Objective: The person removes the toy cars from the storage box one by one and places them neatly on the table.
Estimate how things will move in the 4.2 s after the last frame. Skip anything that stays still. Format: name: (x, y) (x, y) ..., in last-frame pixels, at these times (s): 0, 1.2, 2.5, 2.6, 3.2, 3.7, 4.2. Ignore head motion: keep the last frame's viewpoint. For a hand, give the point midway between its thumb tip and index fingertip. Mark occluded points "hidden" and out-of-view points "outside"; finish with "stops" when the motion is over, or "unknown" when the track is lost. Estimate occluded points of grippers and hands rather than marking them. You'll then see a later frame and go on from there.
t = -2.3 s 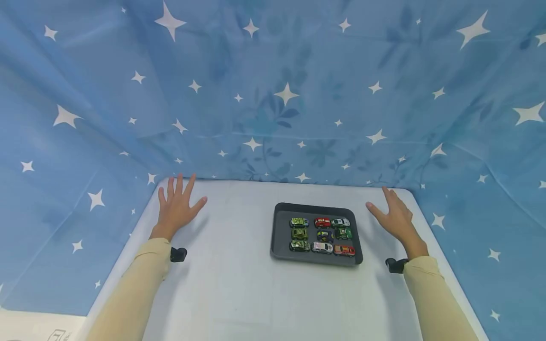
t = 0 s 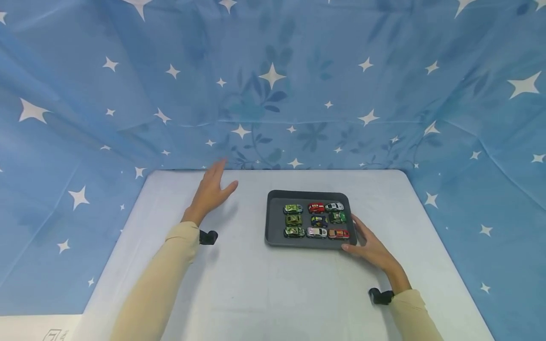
white and black toy car: (334, 207) (334, 207) (338, 205) (338, 205) (338, 206) (333, 199) (314, 189)
left hand: (236, 170) (338, 185) (342, 206) (342, 207) (343, 207) (339, 201) (321, 191)

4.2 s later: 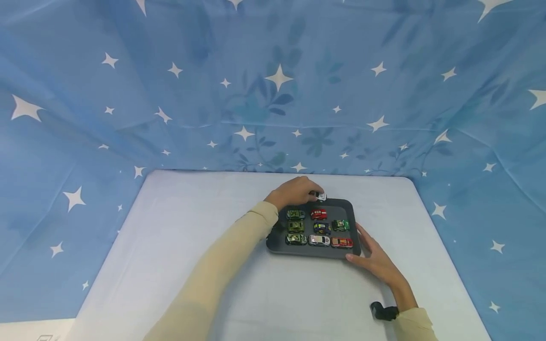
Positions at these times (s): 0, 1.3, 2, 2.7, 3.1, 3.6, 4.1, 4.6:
white and black toy car: (318, 196) (258, 196) (252, 203) stops
left hand: (325, 198) (263, 198) (257, 204) (256, 207) (259, 204) (265, 194) (277, 186) (293, 182)

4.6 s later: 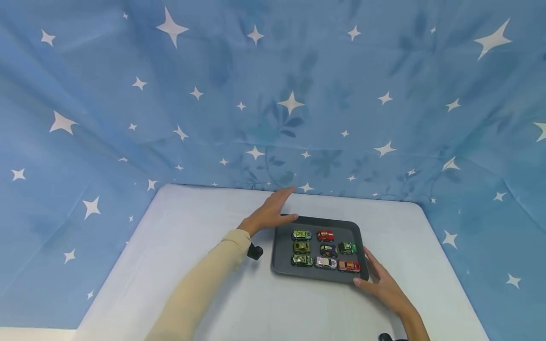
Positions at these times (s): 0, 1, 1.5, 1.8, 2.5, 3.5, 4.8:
bright green toy car: (347, 248) (347, 248) (347, 248) (347, 248) (351, 247) (351, 249) (329, 234)
left hand: (301, 202) (348, 220) (359, 236) (360, 242) (359, 246) (358, 251) (338, 237)

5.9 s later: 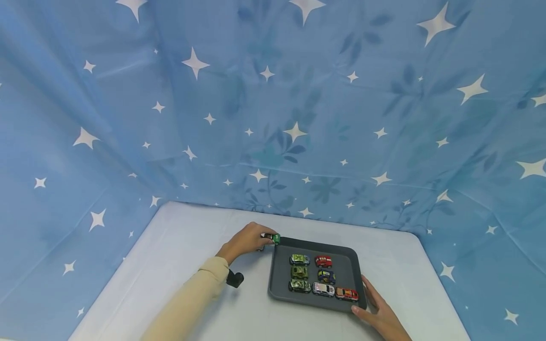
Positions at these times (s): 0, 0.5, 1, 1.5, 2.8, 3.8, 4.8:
bright green toy car: (271, 238) (255, 246) (251, 258) stops
left hand: (279, 240) (263, 248) (257, 259) (258, 261) (265, 241) (301, 240) (339, 258)

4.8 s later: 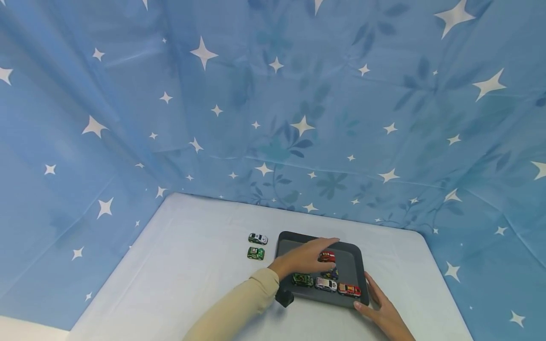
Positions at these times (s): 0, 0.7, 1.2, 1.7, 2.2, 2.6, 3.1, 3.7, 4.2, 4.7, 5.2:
red and orange toy car: (349, 290) (349, 290) (349, 290) (349, 290) (354, 289) (354, 290) (354, 290) (355, 288) (350, 279) (342, 272) (323, 259)
left hand: (343, 254) (361, 272) (362, 280) (361, 288) (357, 294) (357, 294) (357, 294) (360, 294) (357, 285) (349, 277) (330, 264)

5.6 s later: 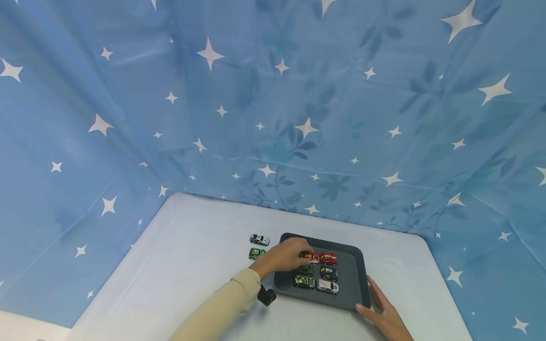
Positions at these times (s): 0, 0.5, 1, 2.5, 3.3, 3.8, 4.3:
red and orange toy car: (310, 257) (290, 250) (269, 254) (254, 272) stops
left hand: (318, 260) (297, 254) (275, 258) (259, 275) (259, 275) (264, 258) (274, 247)

